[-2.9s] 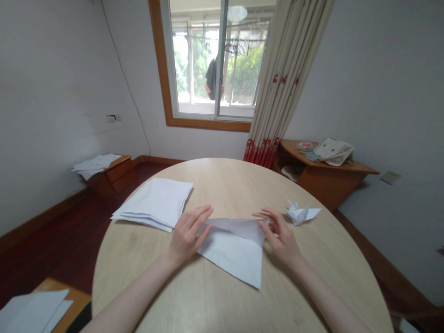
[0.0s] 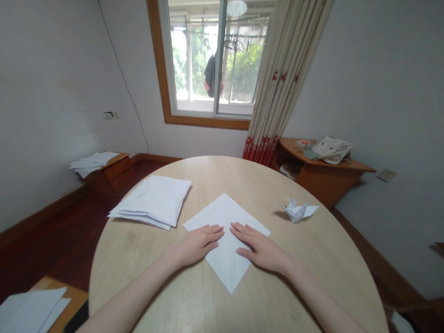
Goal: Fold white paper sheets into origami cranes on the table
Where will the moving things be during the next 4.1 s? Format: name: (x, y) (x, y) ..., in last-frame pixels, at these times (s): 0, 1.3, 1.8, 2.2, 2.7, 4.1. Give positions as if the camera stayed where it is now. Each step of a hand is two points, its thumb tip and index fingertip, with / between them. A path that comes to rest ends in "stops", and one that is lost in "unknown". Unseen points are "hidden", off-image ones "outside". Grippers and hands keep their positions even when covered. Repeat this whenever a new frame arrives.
left hand: (218, 244)/(228, 234) (222, 270)/(225, 235) (219, 243)/(221, 231) (216, 233)/(216, 240) (210, 222)/(204, 233) (224, 244)/(223, 220)
right hand: (235, 251)/(228, 228) (240, 275)/(230, 234) (241, 247)/(233, 226) (244, 239)/(236, 236) (250, 228)/(248, 235) (234, 238)/(224, 224)

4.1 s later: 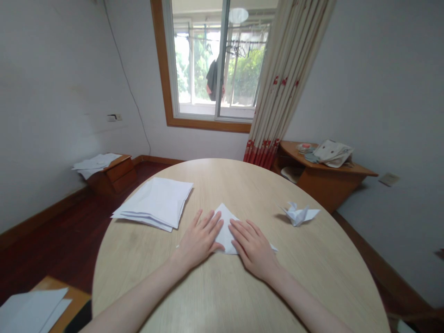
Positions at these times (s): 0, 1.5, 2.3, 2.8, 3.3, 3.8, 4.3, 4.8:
white square paper sheet: (225, 233) (227, 235) (222, 229) (218, 227) (219, 228) (218, 227) (217, 227) (221, 226)
left hand: (225, 247)/(224, 222) (223, 243)/(224, 231) (214, 238)/(220, 228) (216, 240)/(224, 228) (222, 244)/(227, 231) (221, 246)/(226, 232) stops
right hand: (235, 240)/(226, 226) (233, 246)/(228, 231) (237, 241)/(228, 229) (252, 228)/(253, 237) (254, 238)/(259, 245) (255, 235)/(253, 238) (235, 245)/(227, 228) (233, 250)/(227, 230)

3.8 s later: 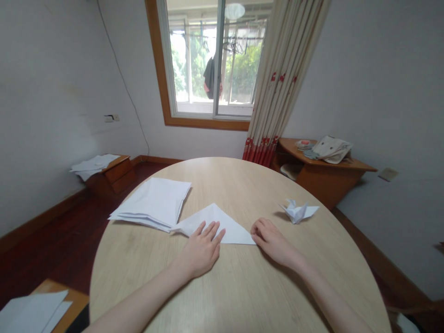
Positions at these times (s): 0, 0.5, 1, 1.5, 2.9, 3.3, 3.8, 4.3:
white square paper sheet: (216, 227) (216, 226) (219, 225) (228, 222) (236, 220) stops
left hand: (220, 245)/(225, 230) (219, 247)/(223, 229) (217, 247)/(223, 230) (223, 246)/(226, 234) (211, 230)/(204, 234) (208, 228)/(204, 228) (202, 230)/(207, 220) (190, 236)/(202, 219)
right hand: (253, 233)/(252, 236) (234, 243)/(226, 227) (232, 249)/(226, 229) (240, 238)/(234, 228) (231, 245)/(222, 230) (231, 247)/(223, 230) (231, 245)/(224, 230) (234, 242)/(234, 223)

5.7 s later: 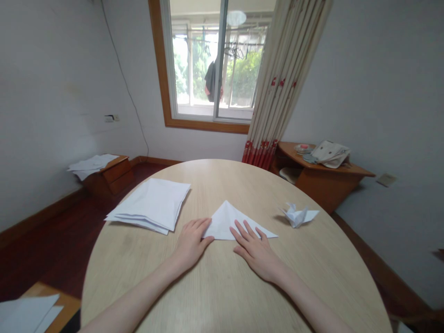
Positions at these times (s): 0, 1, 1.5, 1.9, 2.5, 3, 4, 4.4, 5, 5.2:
white square paper sheet: (230, 223) (227, 222) (226, 224) (227, 228) (228, 240) (228, 240) (226, 235) stops
left hand: (211, 235)/(212, 221) (204, 234)/(213, 211) (204, 221)/(213, 230) (206, 221)/(214, 233) (209, 241)/(216, 231) (210, 240)/(216, 232) (213, 243)/(219, 246) (216, 247)/(223, 247) (217, 284)/(224, 239) (217, 283)/(224, 239)
right hand: (234, 246)/(228, 230) (244, 232)/(243, 210) (260, 233)/(255, 212) (258, 236)/(248, 221) (236, 250)/(229, 242) (234, 252)/(226, 249) (238, 249)/(232, 231) (240, 246)/(228, 233) (238, 264)/(229, 234) (242, 283)/(229, 235)

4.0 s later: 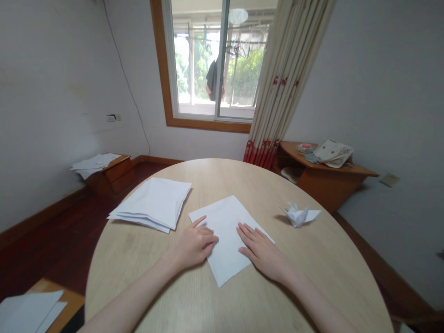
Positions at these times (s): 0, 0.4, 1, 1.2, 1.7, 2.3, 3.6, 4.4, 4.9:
white square paper sheet: (227, 234) (228, 236) (227, 236) (227, 236) (227, 236) (226, 225) (224, 227) (223, 225) (222, 224)
left hand: (214, 242)/(220, 245) (217, 246)/(225, 246) (218, 282)/(226, 238) (218, 281)/(226, 238) (221, 260)/(223, 242) (216, 246)/(223, 238) (213, 231)/(218, 213) (218, 239)/(227, 232) (221, 244)/(226, 230)
right hand: (239, 248)/(234, 230) (241, 245)/(229, 232) (239, 263)/(230, 233) (243, 282)/(231, 234) (241, 274)/(232, 239) (243, 240)/(233, 236) (237, 240)/(225, 228) (241, 239)/(225, 228) (237, 241)/(224, 229)

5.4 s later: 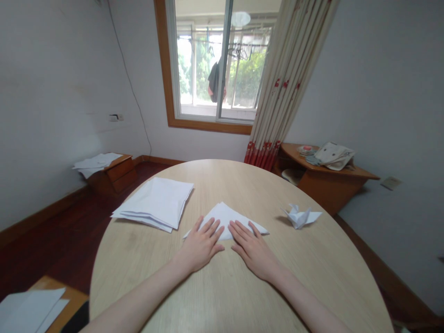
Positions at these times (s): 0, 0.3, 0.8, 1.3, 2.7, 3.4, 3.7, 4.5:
left hand: (224, 247)/(225, 228) (226, 246)/(229, 233) (228, 253)/(229, 236) (223, 245)/(225, 236) (223, 247)/(227, 235) (224, 247)/(226, 232) (222, 242)/(225, 233) (204, 222)/(201, 221)
right hand: (233, 244)/(225, 227) (232, 245)/(225, 227) (231, 246)/(226, 228) (235, 243)/(226, 230) (256, 228)/(260, 236) (231, 249)/(227, 229) (233, 248)/(230, 230) (237, 245)/(228, 234)

